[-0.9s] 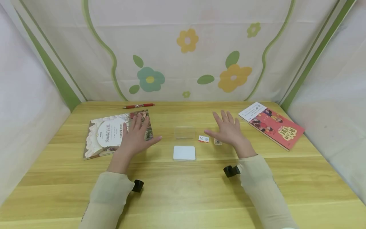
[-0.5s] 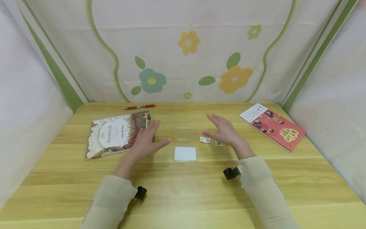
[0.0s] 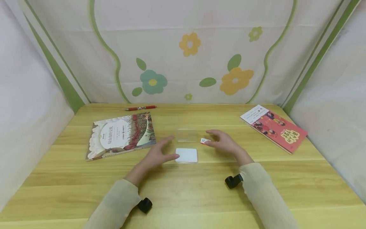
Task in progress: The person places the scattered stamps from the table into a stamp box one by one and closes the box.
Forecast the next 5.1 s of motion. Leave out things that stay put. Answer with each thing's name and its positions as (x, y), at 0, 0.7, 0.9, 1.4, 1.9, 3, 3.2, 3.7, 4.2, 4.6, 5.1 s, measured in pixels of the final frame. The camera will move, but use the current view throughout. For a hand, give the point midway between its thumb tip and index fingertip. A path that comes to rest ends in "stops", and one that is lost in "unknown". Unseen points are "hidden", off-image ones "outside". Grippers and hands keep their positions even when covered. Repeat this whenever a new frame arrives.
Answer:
left hand: (176, 146) (179, 154) stops

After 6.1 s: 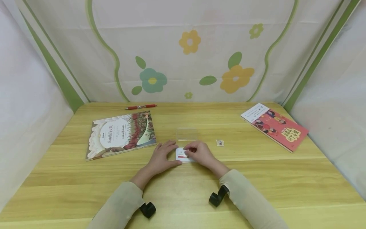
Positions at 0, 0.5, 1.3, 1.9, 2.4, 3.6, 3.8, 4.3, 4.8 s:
small beige stamp: (220, 143) (220, 143) (220, 143) (221, 143) (221, 143) (199, 148) (195, 151) stops
right hand: (184, 152) (185, 151) (222, 140) (221, 144) (221, 144) (199, 146) (194, 150) (193, 152) (192, 152)

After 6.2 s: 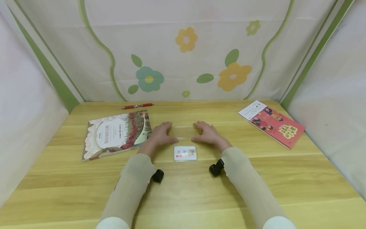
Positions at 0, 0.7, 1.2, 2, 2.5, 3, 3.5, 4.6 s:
clear plastic box lid: (185, 132) (185, 132) (184, 137) (185, 151) (185, 153) (185, 153) (185, 153) hidden
left hand: (175, 131) (176, 132) (174, 136) (175, 153) stops
right hand: (192, 131) (192, 132) (192, 137) (193, 152) stops

